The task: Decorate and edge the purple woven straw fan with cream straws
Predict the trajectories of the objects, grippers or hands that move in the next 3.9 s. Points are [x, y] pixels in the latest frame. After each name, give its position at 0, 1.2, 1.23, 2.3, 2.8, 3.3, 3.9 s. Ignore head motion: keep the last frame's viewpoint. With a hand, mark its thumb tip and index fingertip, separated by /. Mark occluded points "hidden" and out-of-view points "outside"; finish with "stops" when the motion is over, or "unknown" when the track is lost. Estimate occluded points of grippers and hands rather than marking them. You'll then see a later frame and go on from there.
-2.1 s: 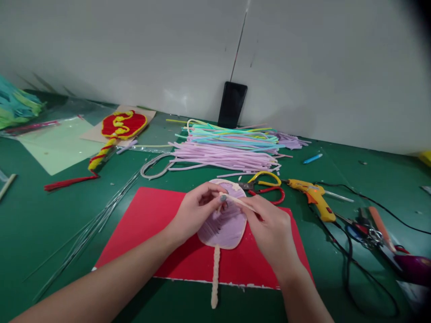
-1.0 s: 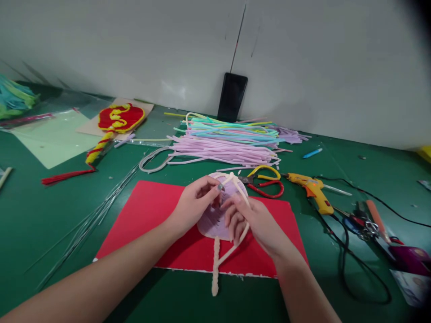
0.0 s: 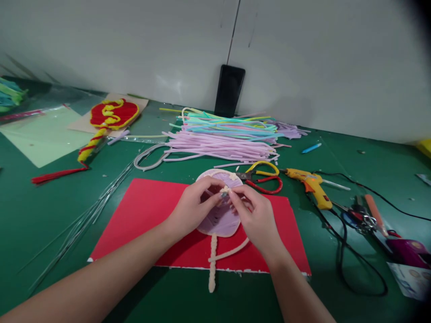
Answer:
cream fuzzy pipe cleaner: [245, 242] [243, 242] [243, 242] [240, 242] [240, 242] [249, 233] [219, 249]
left hand: [222, 194]/[225, 188] [218, 195]/[223, 198] [217, 195]/[222, 199] [220, 194]/[223, 195] [220, 193]/[224, 193] [224, 198]/[228, 199] [216, 201]/[223, 203]

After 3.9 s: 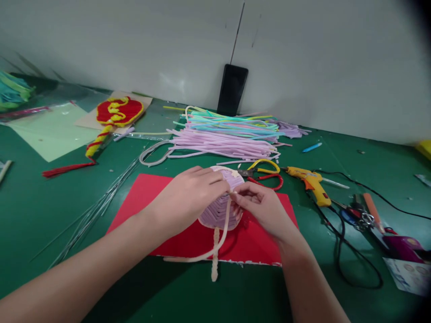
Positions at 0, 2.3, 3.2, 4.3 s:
cream fuzzy pipe cleaner: [223, 239] [223, 247] [223, 237] [217, 210]
left hand: [220, 194]/[226, 197] [228, 202]/[225, 211] [232, 196]/[227, 199] [225, 189]/[226, 193]
right hand: [233, 196]/[232, 197] [233, 195]/[234, 201] [238, 188]/[236, 192] [236, 189]/[234, 193]

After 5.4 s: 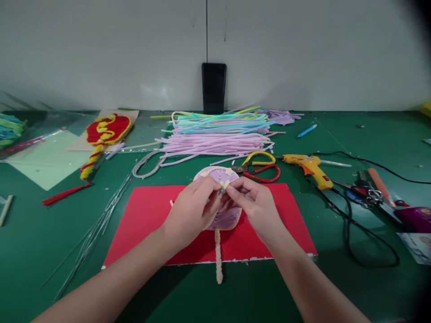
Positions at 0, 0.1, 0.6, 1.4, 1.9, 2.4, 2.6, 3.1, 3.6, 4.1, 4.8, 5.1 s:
cream fuzzy pipe cleaner: [225, 187] [227, 186] [214, 218] [224, 186] [222, 185] [224, 184] [207, 216] [199, 228] [201, 231] [201, 229] [206, 210] [205, 210]
left hand: [219, 193]/[221, 197] [218, 192]/[221, 195] [214, 191]/[219, 197] [218, 188]/[219, 195] [218, 189]/[219, 196] [219, 190]/[219, 197] [210, 181]/[215, 182] [214, 190]/[222, 191] [211, 194]/[219, 193] [207, 193]/[216, 191] [214, 192]/[213, 190] [209, 191]/[213, 189]
right hand: [226, 188]/[228, 195] [227, 187]/[228, 194] [229, 189]/[229, 195] [227, 187]/[227, 194] [226, 188]/[225, 194] [229, 188]/[228, 193] [226, 188]/[227, 196] [220, 195]/[219, 199] [214, 199]/[220, 202] [215, 196]/[222, 199] [221, 188]/[223, 191] [220, 188]/[222, 191]

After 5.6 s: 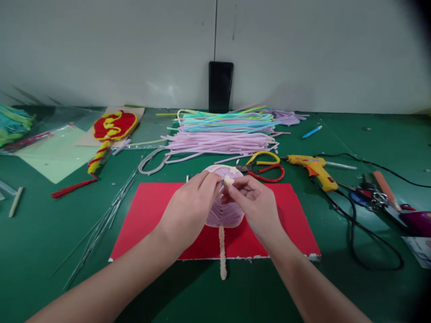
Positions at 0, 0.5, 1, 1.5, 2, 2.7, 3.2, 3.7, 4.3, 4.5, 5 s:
cream fuzzy pipe cleaner: [228, 182] [228, 182] [215, 220] [233, 254] [225, 242] [231, 242] [243, 255] [245, 255] [247, 257] [246, 256] [227, 234]
left hand: [218, 187]/[219, 188] [217, 189]/[220, 189] [215, 182]/[217, 189] [219, 195]/[231, 200] [226, 189]/[226, 196] [222, 191]/[228, 196] [220, 202]/[225, 204] [221, 202]/[224, 205] [221, 205]/[227, 207] [222, 206]/[227, 207] [222, 195]/[227, 193]
right hand: [228, 186]/[230, 186] [227, 186]/[229, 187] [231, 189]/[234, 191] [233, 203]/[236, 203] [233, 193]/[235, 195] [235, 189]/[237, 194] [236, 199]/[238, 204] [237, 200]/[239, 204] [239, 203]/[241, 206] [237, 202]/[240, 205] [242, 188]/[242, 192]

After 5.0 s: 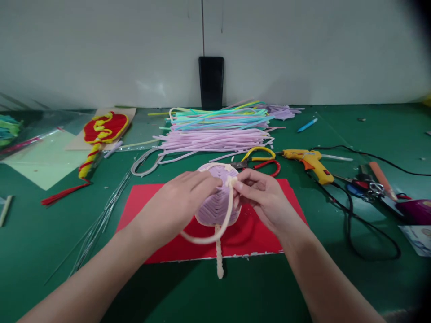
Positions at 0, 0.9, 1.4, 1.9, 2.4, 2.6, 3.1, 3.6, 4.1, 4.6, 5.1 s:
cream fuzzy pipe cleaner: [220, 233] [222, 182] [221, 181] [220, 182] [219, 182] [218, 182] [215, 182] [214, 183] [211, 184] [216, 236] [234, 255]
left hand: [214, 194]/[219, 191] [213, 192]/[211, 196] [213, 191]/[211, 192] [211, 191]/[209, 199] [212, 190]/[208, 201] [211, 190]/[208, 199] [210, 189]/[208, 197] [209, 190]/[208, 198] [208, 187]/[211, 197] [205, 189]/[211, 192] [210, 201]/[219, 202]
right hand: [233, 186]/[235, 190] [224, 187]/[224, 188] [224, 186]/[224, 188] [223, 188]/[223, 189] [223, 187]/[222, 189] [222, 188]/[221, 189] [221, 190]/[219, 191] [221, 191]/[216, 192] [222, 192]/[211, 194] [227, 184]/[230, 188] [228, 196]/[230, 199]

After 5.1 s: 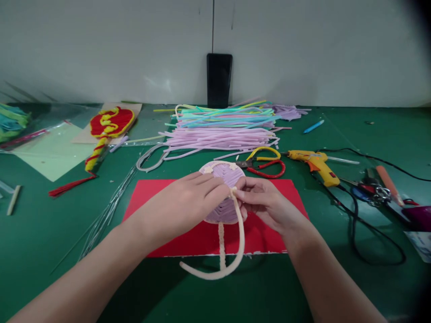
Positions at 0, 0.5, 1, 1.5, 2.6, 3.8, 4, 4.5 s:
cream fuzzy pipe cleaner: [240, 252] [242, 254] [234, 250] [225, 237] [217, 226] [214, 199] [214, 202] [211, 211]
left hand: [217, 198]/[225, 199] [220, 199]/[225, 201] [219, 200]/[225, 199] [222, 200]/[226, 198] [221, 184]/[221, 193] [214, 174]/[212, 188] [214, 175]/[212, 189] [210, 176]/[210, 187]
right hand: [235, 194]/[237, 196] [235, 195]/[238, 197] [236, 194]/[237, 197] [236, 191]/[236, 193] [226, 187]/[231, 191] [213, 109]/[224, 108] [212, 108]/[223, 110] [222, 122]/[224, 135]

